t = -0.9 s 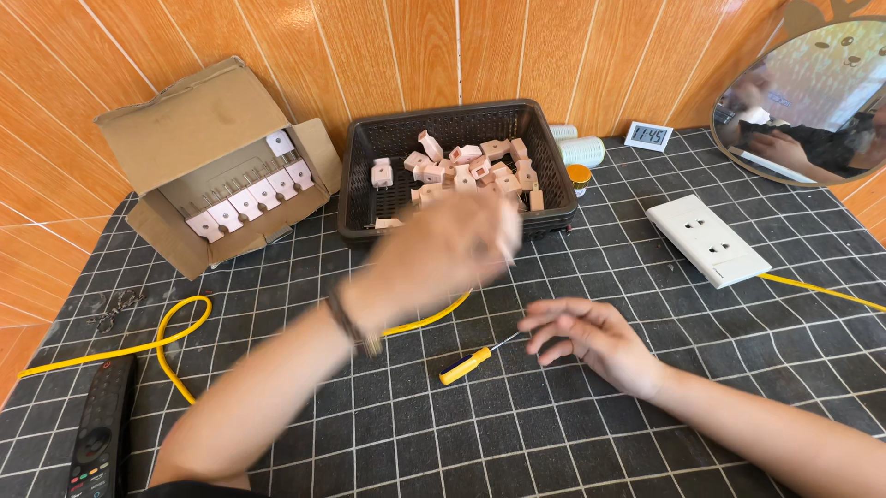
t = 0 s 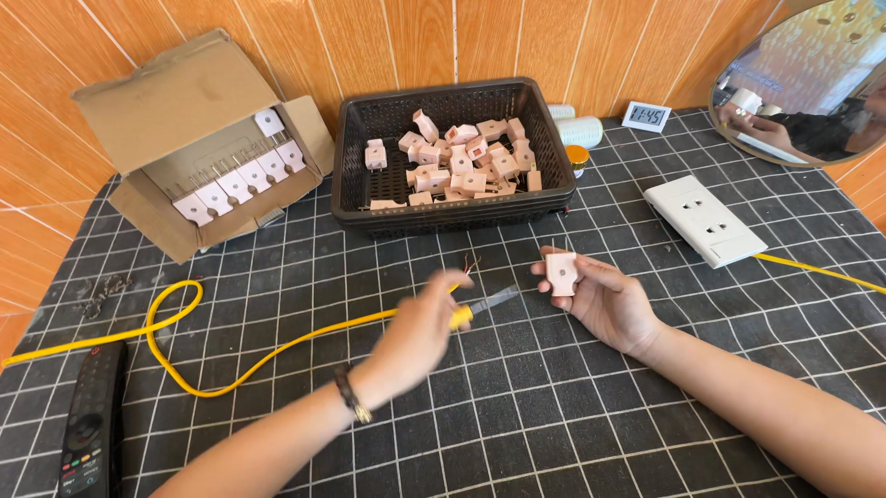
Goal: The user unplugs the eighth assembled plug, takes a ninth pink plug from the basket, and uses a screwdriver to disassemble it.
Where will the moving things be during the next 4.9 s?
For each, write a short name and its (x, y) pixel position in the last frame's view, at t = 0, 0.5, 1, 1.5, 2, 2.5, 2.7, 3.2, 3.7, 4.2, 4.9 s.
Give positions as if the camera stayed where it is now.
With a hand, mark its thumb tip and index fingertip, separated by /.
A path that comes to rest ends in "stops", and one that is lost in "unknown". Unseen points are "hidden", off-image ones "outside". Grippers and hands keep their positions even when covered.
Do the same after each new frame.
yellow-handled screwdriver: (468, 313) (489, 312) (481, 305) (482, 305) (482, 299) (470, 296) (470, 298) (474, 306) (473, 296) stops
left hand: (454, 315)/(470, 283) (480, 322)/(495, 309) (474, 316)/(482, 307) (476, 319)/(480, 309) (475, 319)/(486, 303) (467, 306)/(470, 280) (457, 298)/(472, 291) (454, 294)/(472, 298) (470, 306)/(480, 281) (464, 302)/(479, 287) (462, 295)/(475, 279)
right hand: (576, 259)/(540, 247) (571, 277)/(537, 255) (554, 285)/(541, 266) (570, 274)/(538, 261) (570, 279)/(547, 258) (565, 297)/(556, 261) (564, 305)/(556, 267) (567, 301)/(561, 261) (568, 297)/(559, 259) stops

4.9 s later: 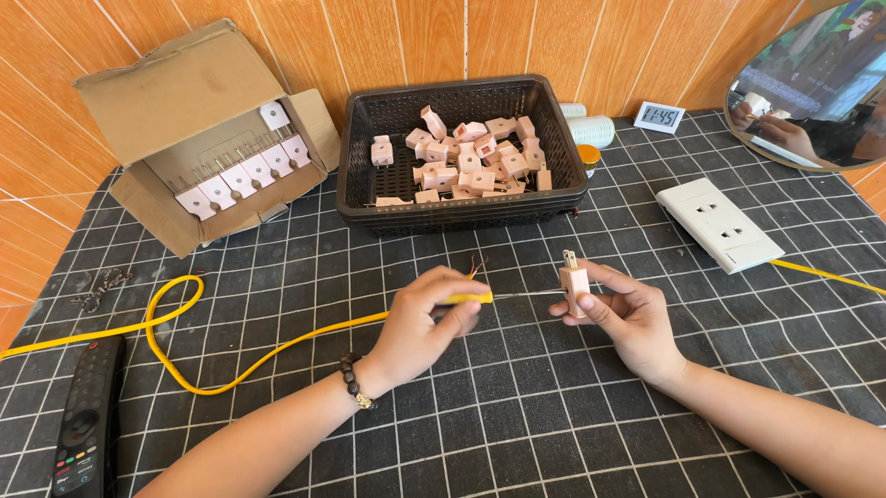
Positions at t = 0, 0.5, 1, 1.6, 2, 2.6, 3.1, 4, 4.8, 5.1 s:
yellow-handled screwdriver: (483, 297) (481, 305) (486, 301) (484, 303) (486, 302) (490, 308) stops
pink plug: (574, 288) (571, 290) (575, 284) (570, 286) (571, 271) (570, 273) (567, 276) (538, 285) stops
left hand: (471, 301)/(485, 285) (462, 290)/(479, 299) (477, 315)/(491, 290) (467, 295)/(482, 299) (479, 314)/(485, 291) (484, 317)/(491, 303) (488, 323)/(507, 302) stops
right hand: (581, 299)/(573, 263) (576, 303)/(569, 264) (581, 293)/(573, 259) (574, 296)/(569, 260) (571, 285)/(579, 252) (568, 286)/(577, 254) (560, 290)/(573, 258) (550, 306)/(537, 288) (561, 287)/(554, 285) (580, 273)/(571, 264)

